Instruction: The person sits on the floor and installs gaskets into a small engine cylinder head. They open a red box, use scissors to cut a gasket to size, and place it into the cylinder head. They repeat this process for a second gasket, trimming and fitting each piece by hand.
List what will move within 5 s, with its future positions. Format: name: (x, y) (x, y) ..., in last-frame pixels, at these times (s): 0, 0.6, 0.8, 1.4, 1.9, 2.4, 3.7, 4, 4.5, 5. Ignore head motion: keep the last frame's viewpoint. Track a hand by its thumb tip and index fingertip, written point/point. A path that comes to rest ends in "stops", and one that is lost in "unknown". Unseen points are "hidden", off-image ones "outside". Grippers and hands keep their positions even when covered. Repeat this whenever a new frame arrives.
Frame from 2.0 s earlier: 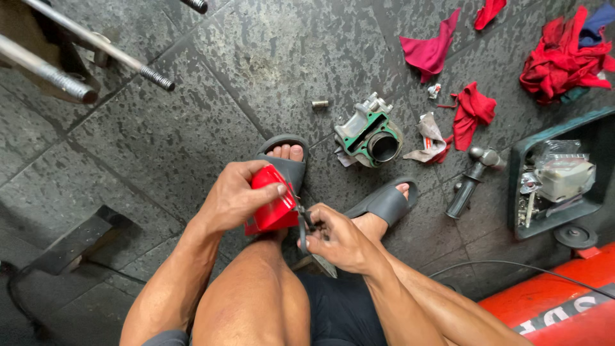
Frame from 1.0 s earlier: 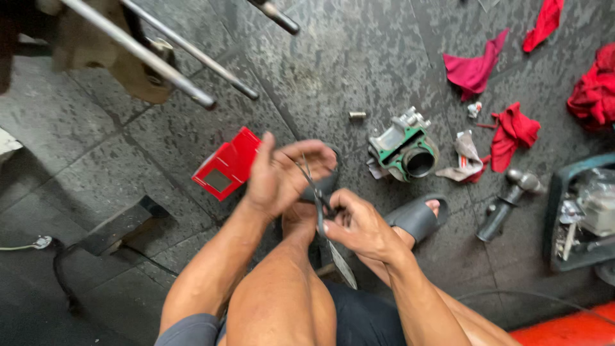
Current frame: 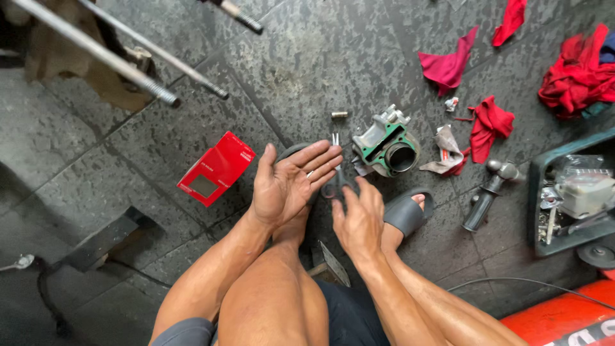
dark-handled scissors: (339, 173) (353, 183) stops
tiny cardboard gasket strip: (310, 174) (334, 176) (341, 177) (361, 179) (365, 181) (384, 165) (383, 148) (383, 147) (384, 150) (383, 154)
left hand: (270, 143)/(329, 142) (303, 165)/(335, 159) (323, 170)/(345, 162) (350, 180)/(355, 176) (362, 182)/(358, 184) (368, 169)/(365, 168) (360, 155)/(356, 154) (359, 154)/(356, 154) (382, 133)/(380, 129) (385, 143)/(380, 140)
right hand: (336, 205)/(346, 189) (320, 196)/(324, 185) (328, 196)/(330, 187) (369, 179)/(367, 178) (368, 185)/(369, 181) (389, 165)/(391, 162) (385, 146)/(390, 144) (384, 145)/(390, 145) (387, 150)/(391, 145) (385, 157)/(401, 145)

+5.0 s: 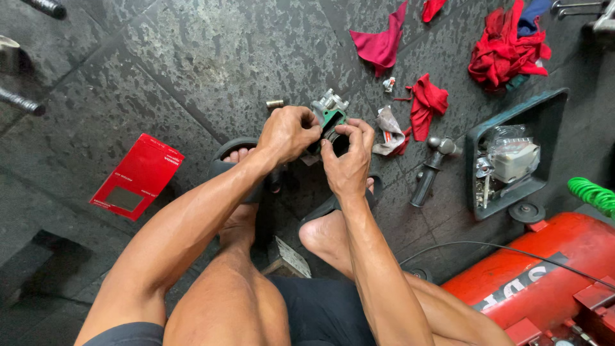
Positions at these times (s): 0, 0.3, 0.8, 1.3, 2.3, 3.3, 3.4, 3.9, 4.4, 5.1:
right hand: (324, 141)/(339, 127) (323, 141)/(334, 130) (319, 145)/(320, 132) (319, 146)/(318, 132) (321, 146)/(321, 134) (321, 133)/(328, 127) stops

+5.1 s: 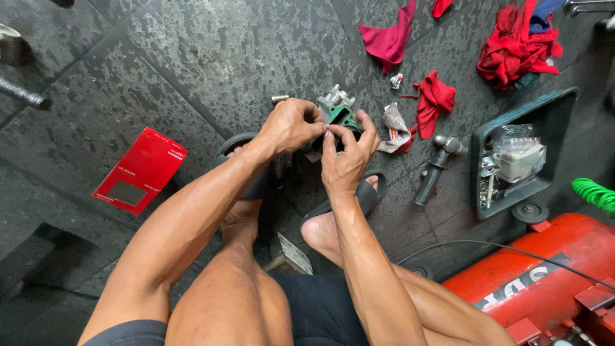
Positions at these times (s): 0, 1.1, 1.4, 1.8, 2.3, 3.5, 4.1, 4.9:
tiny cardboard gasket strip: (326, 128) (327, 129) (327, 128) (326, 126) (325, 125) (326, 127) (336, 131) (313, 176)
left hand: (328, 125)/(321, 125) (328, 124)/(322, 123) (327, 122)/(322, 114) (331, 122)/(327, 115) (328, 121)/(331, 119) (326, 124)/(330, 119) (321, 114)/(321, 111) (305, 172)/(306, 179)
right hand: (325, 131)/(329, 125) (336, 144)/(344, 130) (337, 143)/(343, 130) (336, 144)/(341, 129) (329, 143)/(327, 120) (329, 122)/(334, 122) (338, 126)/(340, 124) (314, 179)/(315, 175)

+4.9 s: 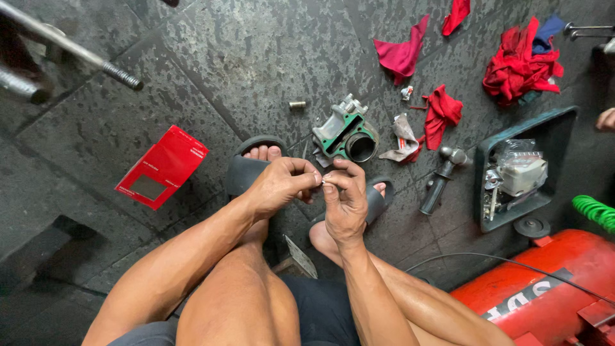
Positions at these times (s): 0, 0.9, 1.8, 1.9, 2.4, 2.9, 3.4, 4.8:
dark-handled scissors: (305, 154) (305, 177) (302, 183) (309, 178) (316, 158) (295, 195) (297, 199) (329, 164)
tiny cardboard gasket strip: (324, 182) (304, 172) (290, 170) (290, 171) (295, 178) (291, 174) (295, 180) (298, 185)
left hand: (317, 177)/(316, 185) (302, 166)/(302, 169) (284, 165)/(285, 171) (284, 167)/(285, 173) (289, 178)/(289, 178) (284, 171)/(285, 176) (290, 177)/(291, 180) (291, 185)/(296, 180)
right hand: (325, 185)/(325, 181) (293, 186)/(306, 178) (294, 195)/(296, 194) (300, 195)/(299, 189) (302, 180)/(315, 164) (290, 228)/(294, 208) (293, 230)/(298, 218) (309, 189)/(319, 167)

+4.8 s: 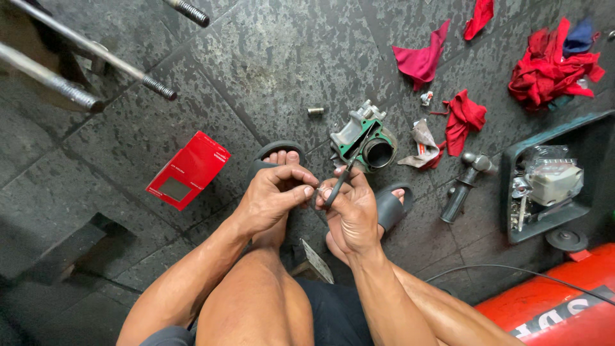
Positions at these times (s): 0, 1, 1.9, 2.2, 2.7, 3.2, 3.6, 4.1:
dark-handled scissors: (348, 169) (337, 182) (318, 203) (318, 203) (319, 195) (323, 183) (327, 190) (327, 190)
tiny cardboard gasket strip: (317, 189) (318, 196) (311, 185) (311, 187) (313, 183) (313, 178) (336, 175) (363, 144)
left hand: (310, 190)/(315, 185) (310, 195)/(309, 193) (305, 188)/(307, 191) (306, 191)/(308, 194) (306, 180)/(310, 185) (305, 175)/(310, 177) (329, 173)/(331, 176) (335, 155)/(336, 154)
right hand: (328, 193)/(338, 172) (321, 195)/(341, 179) (313, 237)/(326, 221) (315, 236)/(331, 225) (313, 209)/(324, 197) (320, 195)/(324, 189) (338, 179)/(339, 174) (365, 142)/(369, 137)

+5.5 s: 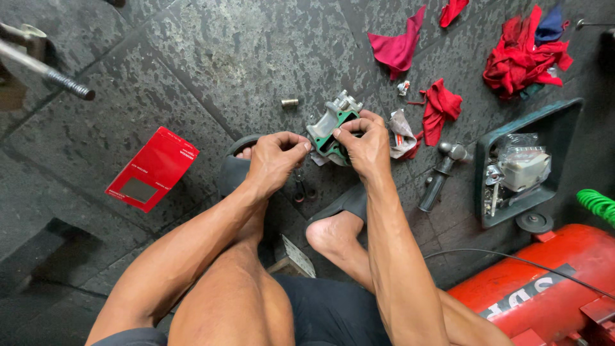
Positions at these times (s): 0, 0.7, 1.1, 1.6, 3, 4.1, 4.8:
left hand: (312, 141)/(312, 141) (327, 130)/(322, 124) (338, 127)/(330, 124) (340, 125)/(334, 119) (337, 125)/(328, 126) (344, 122)/(333, 123) (342, 128)/(330, 125)
right hand: (331, 128)/(340, 124) (329, 126)/(338, 121) (327, 122)/(336, 119) (324, 113)/(338, 121) (344, 118)/(344, 117) (396, 63)/(418, 53) (389, 68)/(401, 67)

